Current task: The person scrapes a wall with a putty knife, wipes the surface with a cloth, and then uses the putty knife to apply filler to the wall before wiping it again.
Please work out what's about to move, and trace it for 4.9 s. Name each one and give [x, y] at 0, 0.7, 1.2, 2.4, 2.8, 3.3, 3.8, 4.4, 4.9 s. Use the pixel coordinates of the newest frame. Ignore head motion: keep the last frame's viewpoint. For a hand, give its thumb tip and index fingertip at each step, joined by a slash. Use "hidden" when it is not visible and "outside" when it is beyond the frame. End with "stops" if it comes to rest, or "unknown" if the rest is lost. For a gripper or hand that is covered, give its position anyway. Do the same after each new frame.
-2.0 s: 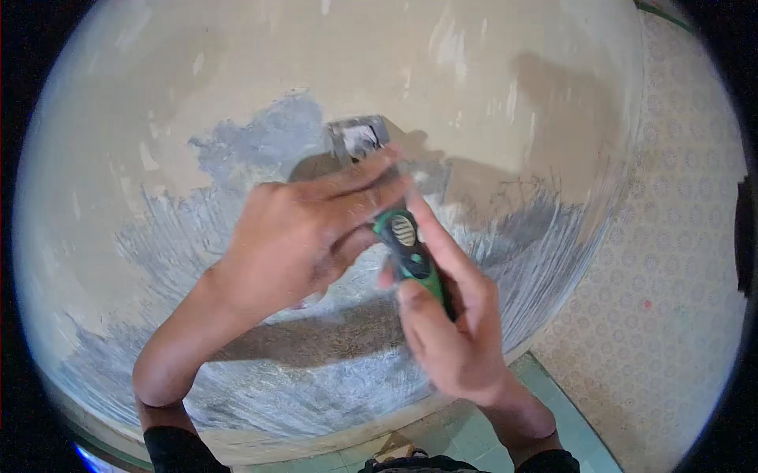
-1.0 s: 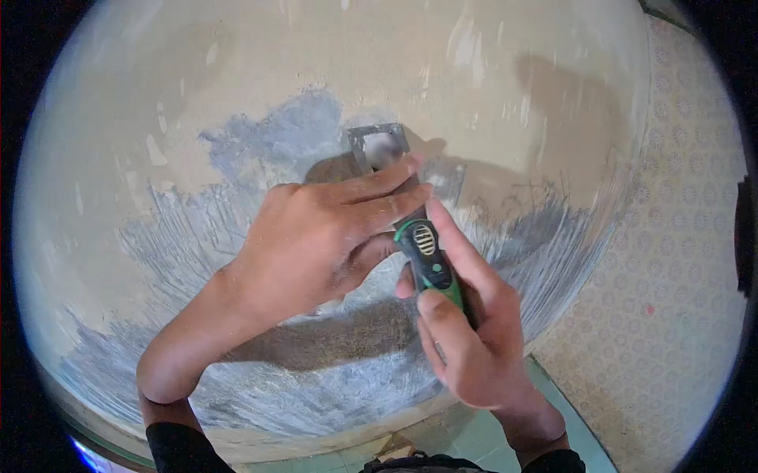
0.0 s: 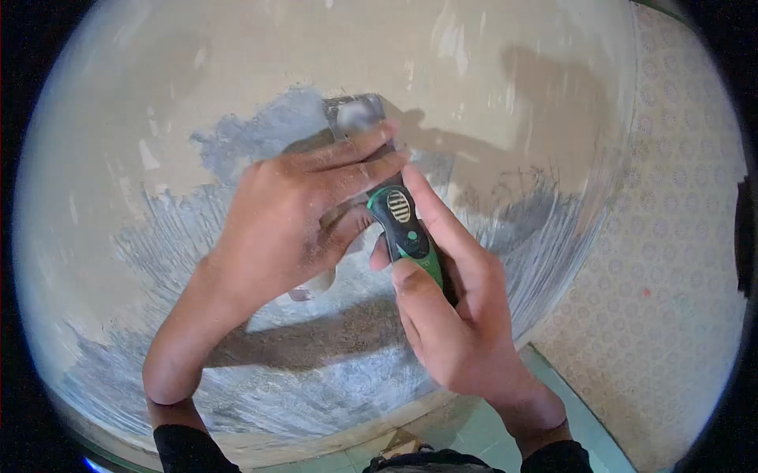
putty knife with green and black handle: [388, 193] [383, 183] [457, 385] [420, 391] [447, 365] [468, 364] [461, 366] [443, 384] [451, 432]
folded sandpaper sheet: [317, 280] [311, 274] [337, 422] [391, 407] [198, 189] [413, 213] [287, 125] [353, 250] [386, 470]
left hand: [350, 231]/[404, 172] [339, 217]/[394, 159] [324, 406]/[317, 397] [390, 409]/[391, 407] [217, 188]/[201, 129] [363, 241]/[409, 200] [328, 213]/[366, 166] [353, 296]/[374, 260] [386, 449]/[387, 437]
right hand: [420, 275]/[419, 184] [406, 267]/[413, 173] [455, 396]/[456, 391] [414, 409]/[411, 388] [440, 382]/[443, 376] [462, 381]/[463, 375] [457, 381]/[457, 376] [441, 396]/[441, 392] [448, 442]/[450, 439]

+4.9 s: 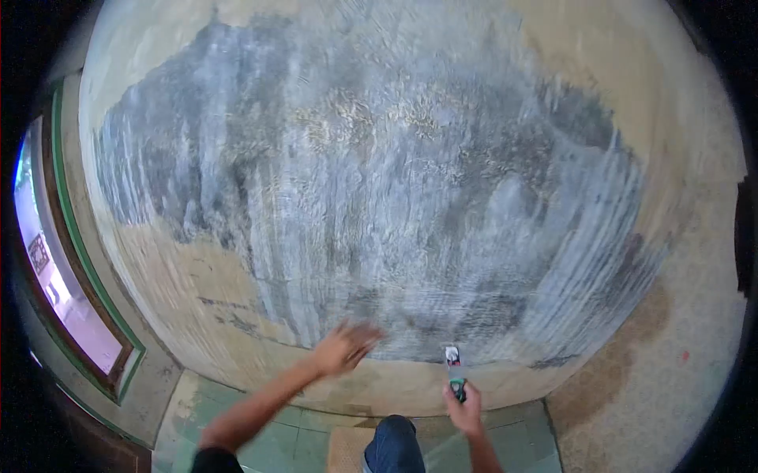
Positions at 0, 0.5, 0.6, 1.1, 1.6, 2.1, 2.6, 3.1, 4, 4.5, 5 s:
putty knife with green and black handle: [456, 377] outside outside outside outside outside outside outside outside outside outside
folded sandpaper sheet: [370, 292] outside outside outside outside outside outside outside outside outside outside
left hand: [368, 347]/[379, 331] outside outside outside outside outside outside outside outside outside outside
right hand: [446, 390]/[448, 390] outside outside outside outside outside outside outside outside outside outside

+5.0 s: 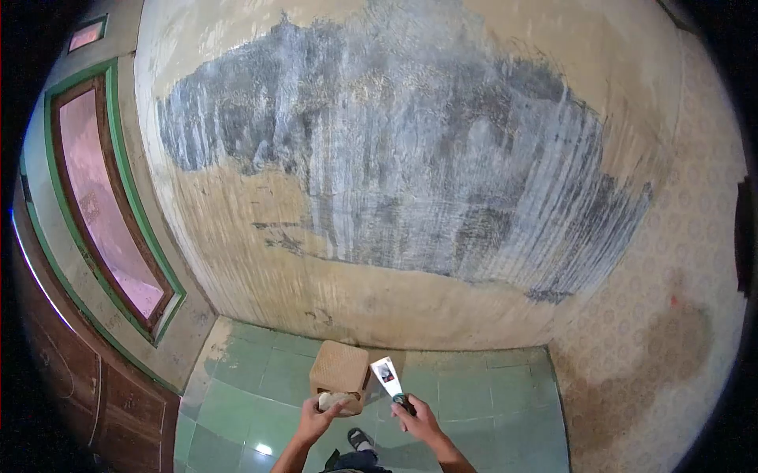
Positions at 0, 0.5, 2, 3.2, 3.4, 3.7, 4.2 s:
putty knife with green and black handle: [396, 391] [416, 415] [313, 290] [320, 295] [318, 292] [309, 288] [310, 288]
folded sandpaper sheet: [336, 402] [320, 407] [214, 307] [227, 305] [225, 302] [218, 305] [216, 302]
left hand: [343, 403]/[342, 400] [320, 406]/[320, 406] [213, 303]/[216, 306] [226, 301]/[230, 304] [224, 299]/[228, 301] [217, 301]/[220, 304] [215, 299]/[218, 300]
right hand: [394, 407]/[394, 408] [410, 425]/[409, 428] [307, 297]/[309, 302] [314, 302]/[316, 307] [312, 299]/[315, 304] [303, 295]/[306, 301] [303, 294]/[307, 300]

